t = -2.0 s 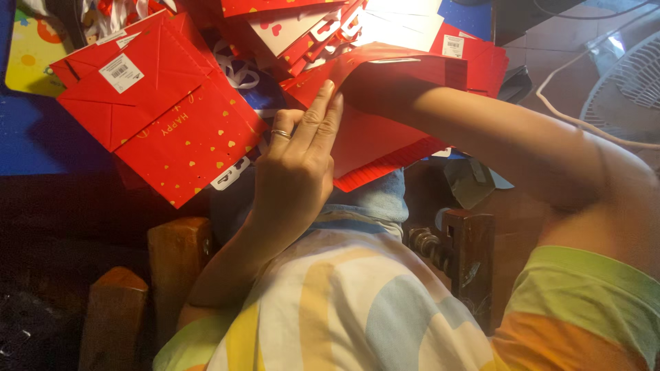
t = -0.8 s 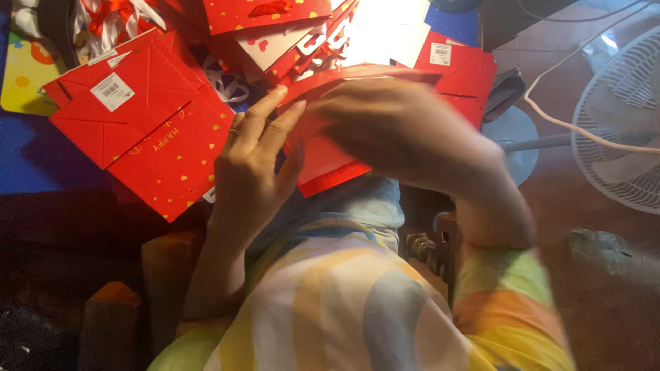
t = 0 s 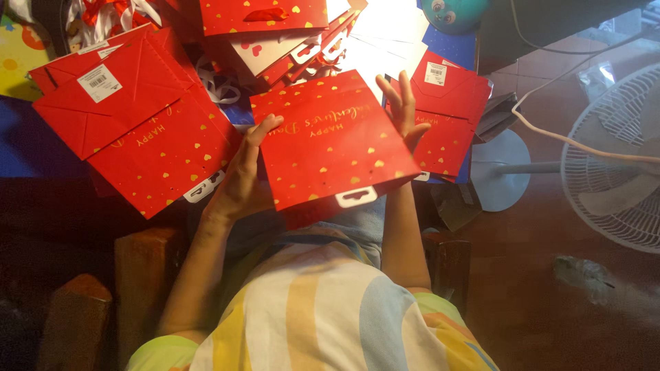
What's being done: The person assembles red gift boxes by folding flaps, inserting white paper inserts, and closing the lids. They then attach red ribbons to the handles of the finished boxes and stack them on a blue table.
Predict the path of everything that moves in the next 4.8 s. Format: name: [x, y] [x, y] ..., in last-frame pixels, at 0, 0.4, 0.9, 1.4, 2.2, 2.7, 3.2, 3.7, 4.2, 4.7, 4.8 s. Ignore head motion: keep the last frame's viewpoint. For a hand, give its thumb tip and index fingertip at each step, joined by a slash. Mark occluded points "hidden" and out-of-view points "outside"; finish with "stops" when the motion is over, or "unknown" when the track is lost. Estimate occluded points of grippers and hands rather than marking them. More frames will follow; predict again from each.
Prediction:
red Valentine gift bag with gold hearts: [332, 144] [330, 147] [330, 146] [329, 148] [333, 148] [329, 165] [284, 148] [158, 110] [140, 115] [119, 119] [119, 119]
left hand: [300, 187]/[270, 117] [299, 178]/[281, 114] [292, 168]/[271, 102] [291, 177]/[263, 110] [281, 154]/[282, 134] [271, 150]/[278, 124] [230, 146]/[242, 133] [104, 155]/[120, 123] [183, 141]/[179, 117] [297, 154]/[300, 125] [305, 156]/[308, 126]
right hand: [430, 127]/[404, 78] [422, 132]/[371, 97] [422, 128]/[364, 103] [427, 127]/[375, 102] [412, 111]/[364, 109] [408, 115]/[368, 115] [350, 128]/[352, 99] [264, 131]/[253, 114] [254, 137]/[247, 119] [310, 139]/[304, 128] [317, 138]/[311, 128]

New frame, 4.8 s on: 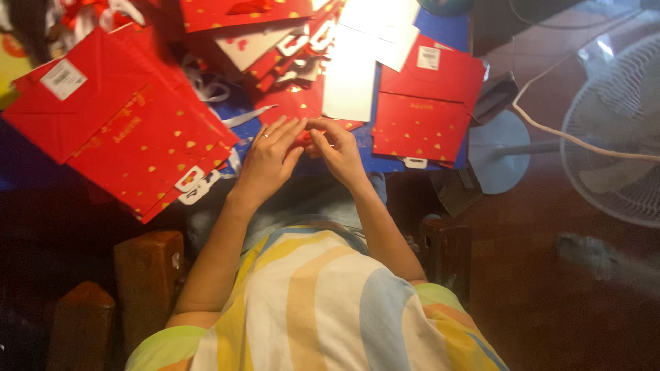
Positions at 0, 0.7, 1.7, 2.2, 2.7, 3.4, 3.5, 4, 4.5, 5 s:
red Valentine gift bag with gold hearts: [425, 100] [416, 102] [429, 100] [424, 113] [326, 121] [295, 137] [295, 142] [313, 117] [312, 118] [306, 100]
white paper insert: [349, 85] [349, 85] [349, 85] [349, 85] [349, 85] [349, 85] [349, 85] [365, 55] [379, 60] [351, 140]
left hand: [300, 150]/[302, 120] [373, 164]/[395, 124] [411, 123]/[414, 120] [387, 107]/[380, 112] [300, 83]/[295, 87] [247, 80]/[236, 78] [256, 83]/[246, 80] [277, 98]/[261, 82] [283, 131]/[251, 107] [279, 127]/[265, 107]
right hand: [312, 131]/[305, 122] [406, 144]/[414, 129] [394, 138]/[396, 132] [361, 118]/[363, 107] [280, 113]/[280, 102] [404, 53]/[391, 59] [386, 65]/[382, 70] [358, 89]/[376, 99] [398, 85]/[403, 87] [395, 101]/[405, 102]

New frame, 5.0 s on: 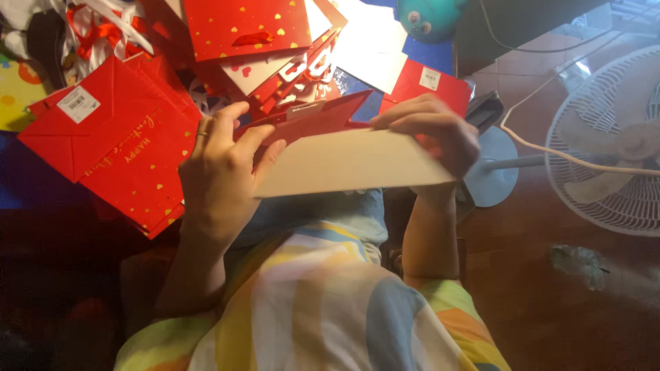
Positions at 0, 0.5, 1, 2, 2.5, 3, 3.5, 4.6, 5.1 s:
red Valentine gift bag with gold hearts: [307, 124] [297, 145] [325, 144] [346, 132] [341, 154] [333, 154] [336, 148] [314, 165] [316, 165]
white paper insert: [353, 163] [326, 155] hidden hidden hidden hidden hidden hidden hidden
left hand: [280, 147]/[266, 128] [241, 150]/[232, 117] [269, 153]/[278, 117] [284, 175]/[287, 132] [291, 198]/[299, 153] [288, 166]/[271, 127] [254, 137]/[269, 110] [252, 140]/[279, 140] [268, 131]/[279, 133]
right hand: [387, 123]/[397, 124] [369, 154]/[375, 153] [338, 139]/[332, 132] [303, 138]/[301, 132] [285, 167]/[285, 161] [411, 182]/[408, 149] [420, 122]/[393, 90] [394, 135]/[350, 127] [391, 122]/[351, 122]

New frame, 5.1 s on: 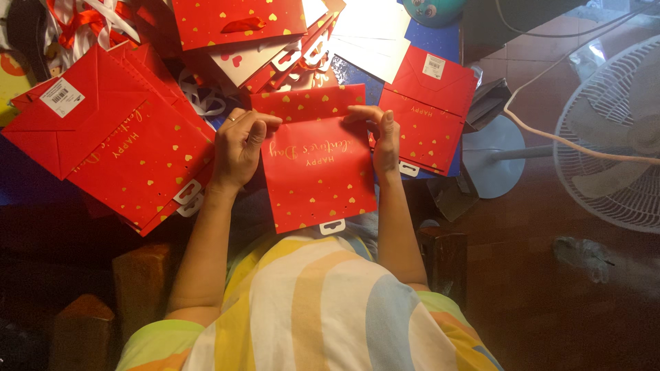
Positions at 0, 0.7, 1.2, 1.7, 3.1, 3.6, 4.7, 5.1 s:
red Valentine gift bag with gold hearts: [315, 157] [315, 161] [316, 162] [315, 156] [329, 158] [291, 127] [115, 143] [105, 143]
left hand: [263, 122]/[276, 124] [236, 120]/[261, 106] [255, 121]/[267, 110] [278, 143]/[267, 132] [311, 167]/[296, 121] [248, 137]/[215, 96] [105, 154]/[31, 145] [209, 143]/[188, 115]
right hand: [393, 112]/[352, 111] [395, 104]/[356, 101] [392, 104]/[353, 105] [359, 116]/[351, 111] [372, 118]/[372, 95] [345, 120]/[357, 89] [242, 140]/[231, 125] [249, 147]/[239, 136]

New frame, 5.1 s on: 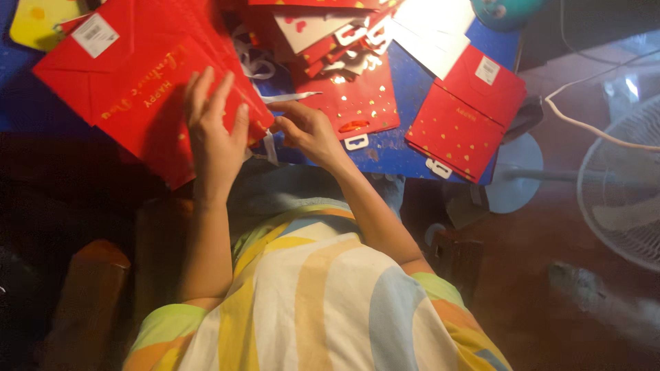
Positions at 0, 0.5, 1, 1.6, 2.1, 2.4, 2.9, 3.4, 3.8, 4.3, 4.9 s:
red Valentine gift bag with gold hearts: [150, 88] [131, 79] stops
red Valentine gift bag with gold hearts: [467, 113] [467, 113] [467, 113] [467, 113] [467, 113] [467, 113] [468, 107] [450, 153] [381, 122] [336, 130] [363, 112]
left hand: [243, 108]/[227, 75] [313, 130]/[316, 107] [372, 132]/[381, 121] [388, 145]/[401, 127] [391, 148]/[397, 129] [393, 146]/[395, 130] [410, 133]/[409, 128] [413, 153]/[411, 153] [355, 136]/[357, 137] [310, 67]/[305, 73] [300, 38]/[305, 28]
right hand: [279, 120]/[270, 107] [328, 116]/[319, 105] [385, 123]/[380, 114] [417, 136]/[414, 126] [420, 142]/[417, 131] [421, 143]/[418, 132] [433, 155]/[425, 150] [412, 158]/[418, 143] [319, 147]/[318, 132] [295, 131]/[299, 118] [458, 66]/[431, 71]

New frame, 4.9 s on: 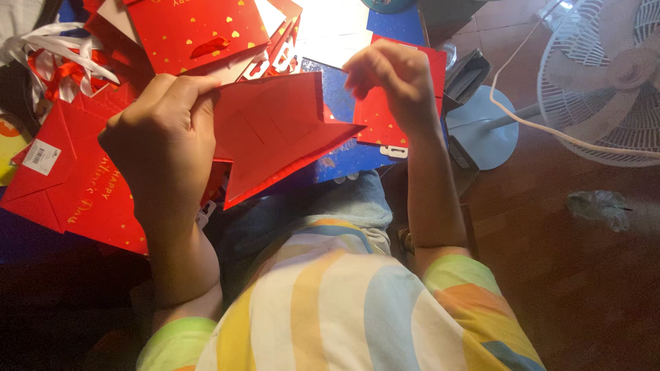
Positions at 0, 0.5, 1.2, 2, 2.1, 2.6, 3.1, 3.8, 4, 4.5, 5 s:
red Valentine gift bag with gold hearts: [276, 134] [259, 140] [290, 145] [290, 154] [290, 154] [290, 154] [273, 148] [292, 134] [308, 131] [318, 124] [323, 122]
white paper insert: [336, 47] [336, 47] [332, 50] [314, 105] [311, 101] [275, 87] [226, 166] [277, 152] hidden hidden hidden
left hand: [210, 91]/[208, 83] [192, 107]/[199, 78] [251, 132]/[256, 100] [259, 116]/[256, 100] [257, 119]/[259, 108] [242, 114]/[224, 83] [214, 129]/[215, 104] [221, 144]/[226, 103] [261, 165]/[273, 114] [275, 158]/[287, 113] [258, 158]/[271, 115]
right hand: [364, 57]/[346, 71] [353, 69]/[371, 63] [350, 57]/[359, 61] [362, 95]/[376, 88] [360, 99]/[380, 79] [361, 66]/[359, 64] [324, 130]/[319, 127] [341, 125]/[336, 124] [326, 148]/[327, 148] [305, 123]/[305, 120] [295, 120]/[293, 112]

